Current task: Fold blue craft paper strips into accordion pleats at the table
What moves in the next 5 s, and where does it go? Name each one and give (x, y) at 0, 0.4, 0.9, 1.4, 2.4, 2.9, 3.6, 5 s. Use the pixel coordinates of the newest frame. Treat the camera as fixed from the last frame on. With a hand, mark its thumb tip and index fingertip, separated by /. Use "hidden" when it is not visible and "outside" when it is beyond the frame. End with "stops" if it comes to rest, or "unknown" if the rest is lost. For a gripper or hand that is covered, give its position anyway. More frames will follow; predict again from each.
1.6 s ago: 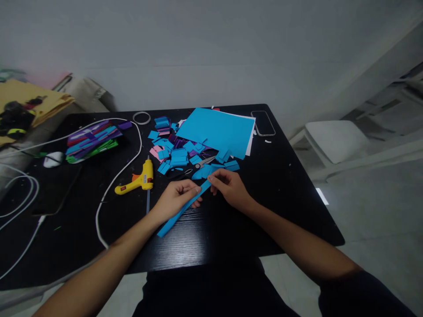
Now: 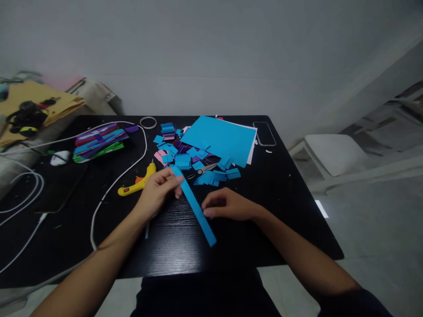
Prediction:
blue paper strip: (194, 205) (207, 232) (207, 234) (206, 238) (208, 234) (207, 233) (208, 235) (219, 239)
left hand: (185, 178)/(181, 185) (207, 204)/(200, 210) (206, 201)/(201, 212) (206, 201)/(201, 212) (209, 208)/(202, 215) (210, 208)/(202, 213) (211, 208)/(203, 215) (202, 200)/(203, 196)
right hand: (206, 214)/(203, 211) (202, 196)/(204, 199) (202, 194)/(204, 199) (202, 194)/(204, 199) (203, 194)/(205, 198) (204, 193)/(205, 197) (204, 192)/(208, 197) (205, 196)/(206, 201)

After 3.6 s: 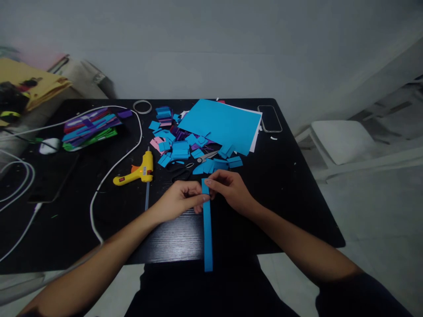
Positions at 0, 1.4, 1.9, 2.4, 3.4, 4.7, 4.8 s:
blue paper strip: (208, 225) (219, 229) (219, 227) (220, 226) (219, 225) (216, 203) (216, 202)
left hand: (211, 198)/(202, 205) (201, 190)/(202, 186) (201, 188)/(203, 185) (200, 188)/(202, 185) (199, 184)/(197, 190) (197, 178)/(194, 181) (197, 178)/(194, 183)
right hand: (203, 181)/(208, 186) (204, 185)/(206, 191) (204, 185)/(206, 191) (202, 185)/(205, 191) (200, 186)/(203, 190) (198, 188)/(198, 195) (198, 189)/(199, 196)

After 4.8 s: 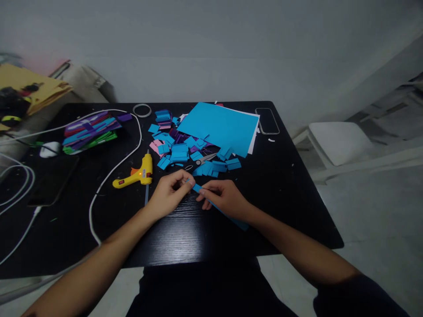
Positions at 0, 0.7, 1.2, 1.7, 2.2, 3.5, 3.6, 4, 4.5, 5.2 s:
blue paper strip: (215, 204) (200, 189) (200, 191) (199, 189) (201, 191) (205, 192) stops
left hand: (196, 180)/(194, 185) (196, 184)/(194, 185) (198, 188)/(198, 189) (194, 185)/(192, 187) (194, 189)/(195, 191) (197, 193)/(200, 191) stops
right hand: (197, 191)/(198, 198) (199, 192)/(201, 198) (198, 194)/(201, 199) (202, 192)/(203, 194) (209, 187)/(204, 188) (214, 193)/(211, 196) (214, 194)/(211, 196) (215, 194)/(210, 197) (215, 196)/(211, 198) (212, 194)/(203, 188)

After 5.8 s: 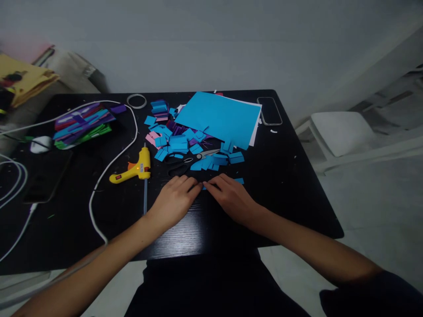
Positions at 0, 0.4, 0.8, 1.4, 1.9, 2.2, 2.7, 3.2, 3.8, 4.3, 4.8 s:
blue paper strip: (205, 187) (206, 187) (211, 186) (213, 186) (214, 185) (213, 185) (210, 186) (201, 189) (200, 186) (202, 179) (202, 175)
left hand: (195, 190)/(201, 185) (195, 190)/(201, 185) (194, 190)/(201, 185) (193, 189)/(204, 182) (193, 190)/(205, 183) (191, 190)/(201, 184) (179, 193)/(183, 189) (179, 192)/(184, 189) (195, 187)/(197, 186) (173, 166)/(172, 169) (189, 166)/(186, 168)
right hand: (213, 188)/(205, 184) (219, 189)/(209, 185) (236, 189)/(223, 184) (240, 190)/(231, 179) (243, 190)/(238, 180) (243, 190)/(238, 180) (242, 189)/(239, 180) (208, 188)/(206, 186) (203, 186)/(203, 190) (213, 179)/(213, 185) (214, 179)/(215, 183)

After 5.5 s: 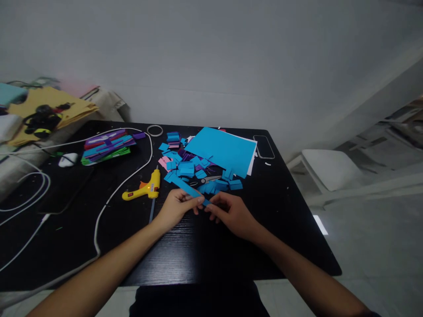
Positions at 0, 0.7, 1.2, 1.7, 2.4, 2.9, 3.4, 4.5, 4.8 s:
blue paper strip: (188, 189) (186, 187) (186, 188) (190, 192) (202, 208) (204, 208) (202, 210) (202, 216) (200, 212)
left hand: (206, 198)/(203, 200) (194, 187)/(192, 190) (203, 195)/(199, 200) (188, 183)/(185, 192) (190, 184)/(187, 194) (197, 189)/(198, 193) (200, 192)/(195, 196) (203, 197)/(197, 201) (202, 196)/(197, 201)
right hand: (207, 205)/(208, 209) (211, 206)/(213, 212) (210, 209)/(212, 215) (215, 211)/(217, 217) (199, 204)/(199, 210) (201, 198)/(199, 205) (199, 205)/(197, 203) (199, 210)/(206, 207) (198, 214)/(203, 207)

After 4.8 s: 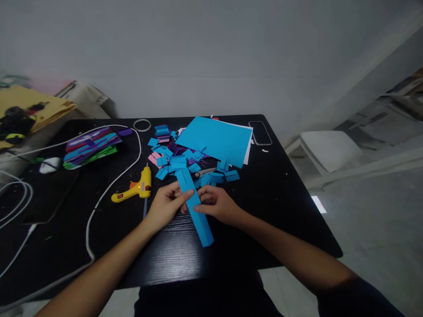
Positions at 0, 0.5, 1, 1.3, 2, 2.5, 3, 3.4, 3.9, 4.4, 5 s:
blue paper strip: (195, 208) (188, 200) (195, 193) (196, 192) (190, 195) (189, 192) (188, 191) (188, 192) (188, 192) (187, 188) (187, 187)
left hand: (196, 191)/(191, 197) (190, 191)/(182, 202) (201, 200)/(191, 217) (200, 200)/(190, 213) (183, 185)/(184, 187) (179, 183)/(180, 184) (178, 183)/(180, 184) (179, 182)/(180, 184) (180, 180)/(180, 183) (176, 178)/(176, 181) (176, 178)/(176, 180)
right hand: (193, 210)/(198, 202) (195, 215)/(197, 217) (206, 193)/(196, 195) (198, 195)/(198, 201) (195, 201)/(199, 208) (193, 207)/(197, 209) (195, 206)/(197, 204) (194, 207)/(198, 209) (194, 207)/(201, 210) (193, 205)/(196, 204) (198, 198)/(201, 194)

